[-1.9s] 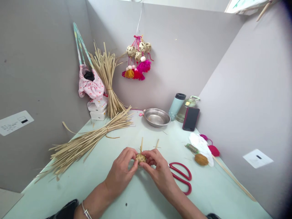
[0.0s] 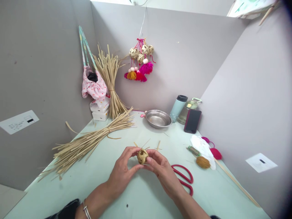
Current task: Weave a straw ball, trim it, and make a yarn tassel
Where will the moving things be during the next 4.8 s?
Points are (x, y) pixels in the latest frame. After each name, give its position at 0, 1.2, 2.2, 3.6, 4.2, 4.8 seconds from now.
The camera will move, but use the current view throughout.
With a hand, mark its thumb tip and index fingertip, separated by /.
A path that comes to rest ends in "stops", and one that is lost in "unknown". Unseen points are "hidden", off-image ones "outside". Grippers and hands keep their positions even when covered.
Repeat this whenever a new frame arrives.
woven straw ball: (142, 157) (139, 153) (137, 156) (142, 168) (139, 156) (139, 156)
red-handled scissors: (178, 176) (172, 172) (160, 169) (161, 172) (165, 167) (163, 173)
left hand: (142, 164)/(142, 150) (134, 153)/(138, 147) (136, 154)/(139, 151) (145, 163)/(145, 166) (140, 158)/(139, 150) (142, 161)/(140, 151)
right hand: (148, 158)/(145, 155) (178, 172)/(169, 166) (157, 172)/(154, 158) (156, 177)/(155, 166) (159, 170)/(160, 161) (156, 177)/(156, 167)

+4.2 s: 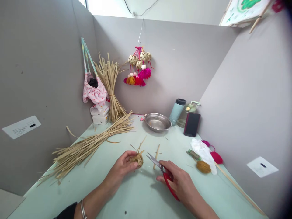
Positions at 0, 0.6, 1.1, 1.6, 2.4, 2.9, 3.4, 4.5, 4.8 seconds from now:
woven straw ball: (138, 160) (138, 160) (137, 162) (140, 163) (143, 183) (144, 182) (144, 181) (142, 167) (143, 170)
red-handled scissors: (164, 172) (162, 178) (165, 173) (164, 174) (160, 186) (160, 185) (161, 183) (162, 175) (160, 176)
left hand: (139, 162)/(138, 155) (141, 166)/(139, 155) (136, 158)/(139, 154) (137, 159)/(142, 156) (143, 178)/(152, 174) (143, 174)/(153, 173) (140, 170)/(149, 171) (141, 171)/(142, 160) (144, 175)/(144, 162)
right hand: (158, 175)/(159, 166) (155, 182)/(155, 171) (160, 177)/(160, 166) (156, 178)/(158, 169) (153, 192)/(152, 182) (151, 193)/(150, 177) (152, 191)/(151, 179) (155, 180)/(155, 168) (153, 181)/(154, 170)

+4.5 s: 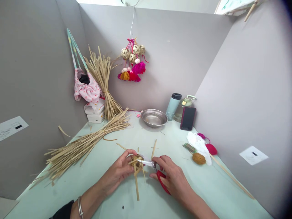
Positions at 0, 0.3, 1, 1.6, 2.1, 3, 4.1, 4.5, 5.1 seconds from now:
woven straw ball: (138, 162) (138, 166) (138, 160) (140, 166) (136, 159) (135, 158) (138, 165) (138, 165) (136, 156)
red-handled scissors: (158, 168) (156, 170) (158, 167) (155, 174) (159, 166) (157, 168) (156, 171) (157, 171) (161, 166)
left hand: (137, 167)/(137, 156) (140, 170)/(139, 158) (137, 166)/(137, 154) (142, 172)/(139, 159) (139, 165)/(137, 150) (140, 166)/(134, 152) (143, 171)/(136, 159) (142, 172)/(138, 158) (137, 164)/(139, 148)
right hand: (151, 174)/(152, 163) (150, 175)/(150, 165) (149, 172)/(151, 160) (145, 181)/(146, 167) (150, 170)/(152, 163) (151, 173)/(151, 162) (149, 175)/(149, 164) (149, 175)/(149, 165) (155, 170)/(155, 158)

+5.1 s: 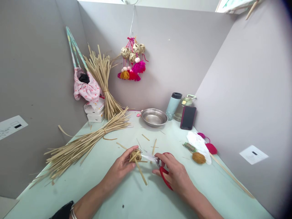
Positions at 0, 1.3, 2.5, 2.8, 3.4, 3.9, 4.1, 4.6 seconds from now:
woven straw ball: (136, 156) (134, 164) (137, 166) (137, 163) (137, 165) (140, 174) (141, 173) (141, 170)
red-handled scissors: (161, 165) (160, 168) (157, 172) (158, 171) (159, 170) (157, 175) stops
left hand: (137, 163)/(139, 147) (140, 172)/(137, 157) (143, 173)/(143, 161) (141, 169)/(142, 157) (138, 163)/(142, 159) (143, 176)/(146, 166) (141, 170)/(148, 166) (140, 166)/(142, 162)
right hand: (155, 169)/(155, 158) (155, 171)/(153, 161) (152, 176)/(149, 164) (151, 173)/(151, 163) (151, 177)/(151, 162) (150, 180)/(147, 169) (150, 181)/(149, 172) (150, 178)/(148, 168)

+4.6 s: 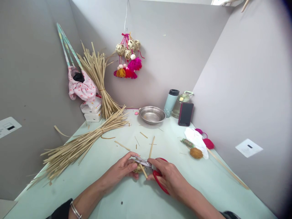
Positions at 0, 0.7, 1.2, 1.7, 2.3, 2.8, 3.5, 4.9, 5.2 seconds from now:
woven straw ball: (139, 167) (135, 158) (138, 165) (140, 171) (137, 162) (139, 168) (139, 168) stops
left hand: (138, 163)/(140, 159) (134, 156)/(137, 151) (139, 165)/(143, 158) (141, 169)/(145, 161) (136, 163)/(140, 155) (138, 165)/(144, 159) (138, 167)/(145, 158) (137, 167)/(144, 158) (136, 165)/(144, 160)
right hand: (148, 175)/(146, 165) (149, 171)/(150, 157) (149, 174)/(149, 159) (147, 177)/(146, 162) (148, 171)/(149, 158) (145, 181)/(145, 167) (145, 181)/(144, 169) (146, 176)/(147, 161) (147, 173)/(147, 162)

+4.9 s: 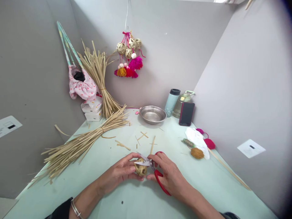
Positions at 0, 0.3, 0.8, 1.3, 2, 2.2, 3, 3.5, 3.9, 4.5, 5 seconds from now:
woven straw ball: (141, 168) (141, 169) (140, 166) (142, 167) (135, 155) (137, 160) (139, 164) (138, 162) (139, 164) (131, 154) (134, 159)
red-handled scissors: (156, 168) (156, 169) (158, 163) (157, 164) (155, 164) (153, 166) (149, 159) (149, 158) (157, 155) (151, 164) (151, 165)
left hand: (138, 167)/(145, 158) (136, 165)/(144, 160) (136, 160)/(143, 157) (140, 166)/(145, 158) (131, 154)/(136, 148) (134, 157)/(139, 151) (137, 157)/(140, 159) (137, 157)/(137, 162) (138, 159)/(140, 157) (128, 150)/(135, 147) (132, 153)/(139, 156)
right hand: (147, 176)/(147, 161) (148, 173)/(148, 162) (148, 166)/(149, 156) (148, 163)/(148, 155) (149, 175)/(149, 153) (147, 177)/(145, 158) (141, 166)/(141, 151) (143, 163)/(144, 150) (149, 154)/(150, 147) (143, 173)/(144, 153) (145, 169)/(144, 156)

